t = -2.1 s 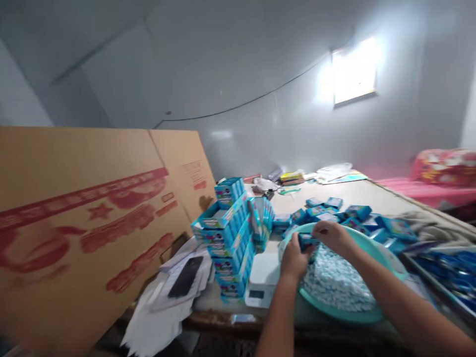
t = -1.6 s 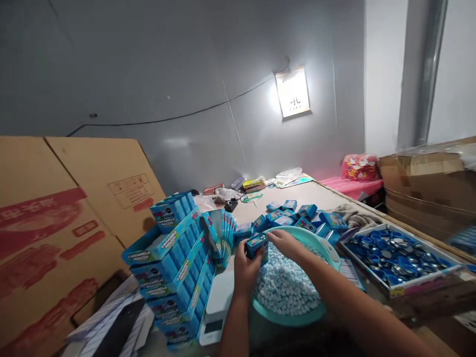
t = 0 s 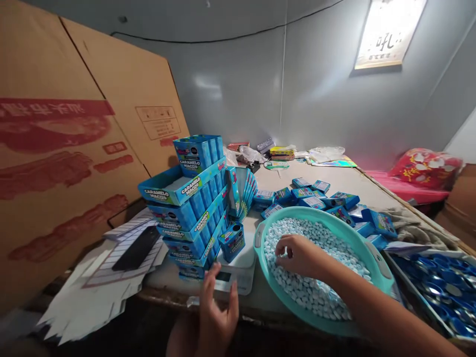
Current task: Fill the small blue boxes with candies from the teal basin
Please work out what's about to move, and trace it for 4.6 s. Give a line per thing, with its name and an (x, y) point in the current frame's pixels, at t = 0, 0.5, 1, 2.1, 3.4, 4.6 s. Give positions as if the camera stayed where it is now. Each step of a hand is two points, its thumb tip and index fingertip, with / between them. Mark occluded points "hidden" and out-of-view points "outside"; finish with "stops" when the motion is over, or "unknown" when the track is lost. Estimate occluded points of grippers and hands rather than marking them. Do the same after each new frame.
small blue candy box: (232, 241) (232, 241) (232, 241) (286, 217) (300, 232) (289, 221)
left hand: (232, 279)/(216, 267) (212, 302)/(211, 307) (224, 284)/(222, 289) (301, 215)/(288, 206) (307, 230)/(305, 217) (297, 220)/(291, 210)
right hand: (279, 260)/(276, 259) (277, 260)/(274, 264) (275, 269)/(274, 263) (298, 280)/(300, 272) (322, 189)/(319, 198) (311, 204)/(305, 207)

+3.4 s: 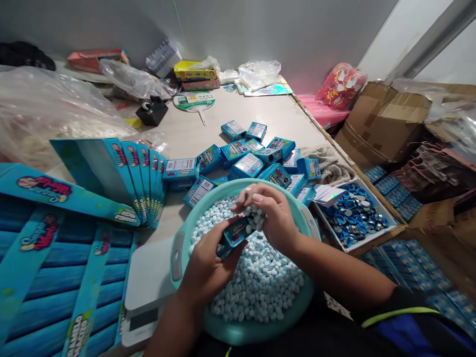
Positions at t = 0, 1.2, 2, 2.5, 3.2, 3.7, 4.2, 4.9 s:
small blue candy box: (235, 235) (218, 225) (215, 227) (223, 235) (152, 270) (136, 282) (143, 274) (143, 274)
left hand: (242, 240)/(237, 218) (227, 231)/(217, 212) (224, 231)/(213, 212) (228, 245)/(215, 225) (156, 283)/(128, 281) (148, 307)/(109, 318) (151, 356)/outside (154, 309)/(122, 319)
right hand: (253, 198)/(250, 207) (242, 204)/(236, 207) (241, 207)/(232, 205) (250, 208)/(230, 206) (258, 205)/(236, 209) (241, 279)/(225, 278) (245, 265)/(244, 271) (233, 229)/(233, 230)

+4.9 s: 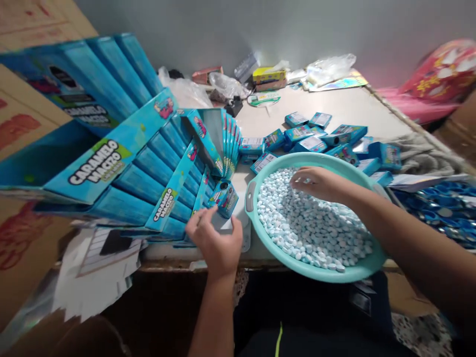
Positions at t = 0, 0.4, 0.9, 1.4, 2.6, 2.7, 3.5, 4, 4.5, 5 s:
small blue candy box: (224, 198) (220, 192) (259, 182) (264, 176) (224, 207) stops
left hand: (231, 219)/(217, 212) (233, 194)/(209, 179) (250, 192)/(271, 172) (252, 183)/(270, 167) (210, 244)/(198, 241) (202, 274)/(191, 277) (142, 266)/(120, 272) (163, 248)/(145, 248) (166, 245)/(147, 241) (167, 243)/(141, 244)
right hand: (292, 186)/(290, 190) (292, 181)/(289, 185) (290, 179)/(289, 180) (287, 178)/(287, 181) (292, 206)/(283, 189) (294, 204)/(287, 195) (302, 196)/(300, 194) (300, 194)/(301, 197) (293, 186)/(290, 186) (288, 180)/(286, 181)

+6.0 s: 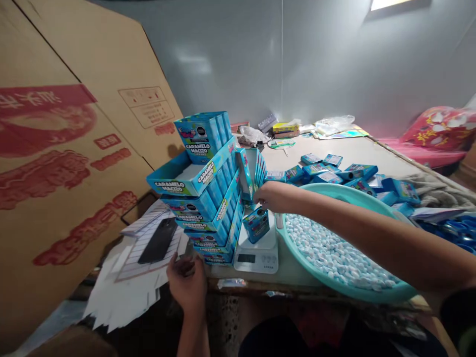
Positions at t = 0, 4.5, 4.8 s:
left hand: (200, 256)/(176, 253) (258, 265)/(255, 287) (258, 263)/(253, 284)
right hand: (266, 205)/(259, 207) (307, 221)/(305, 227) (311, 231)/(307, 232)

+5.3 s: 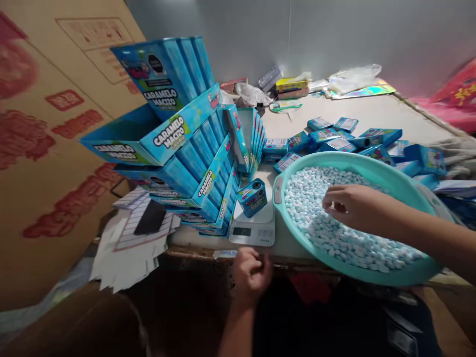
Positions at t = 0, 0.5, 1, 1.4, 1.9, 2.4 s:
left hand: (268, 254)/(267, 268) (327, 271)/(321, 276) (329, 268)/(324, 272) (326, 267)/(322, 273) (326, 268)/(319, 276) (326, 270)/(320, 279)

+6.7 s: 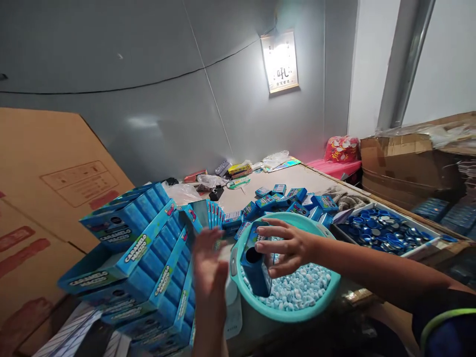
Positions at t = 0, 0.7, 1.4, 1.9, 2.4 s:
small blue candy box: (257, 262) (253, 239) (259, 241) (267, 243) (267, 242)
right hand: (266, 275)/(255, 280) (289, 288)/(282, 250) (276, 246)/(278, 247) (267, 207)/(268, 212) (269, 207)/(268, 211)

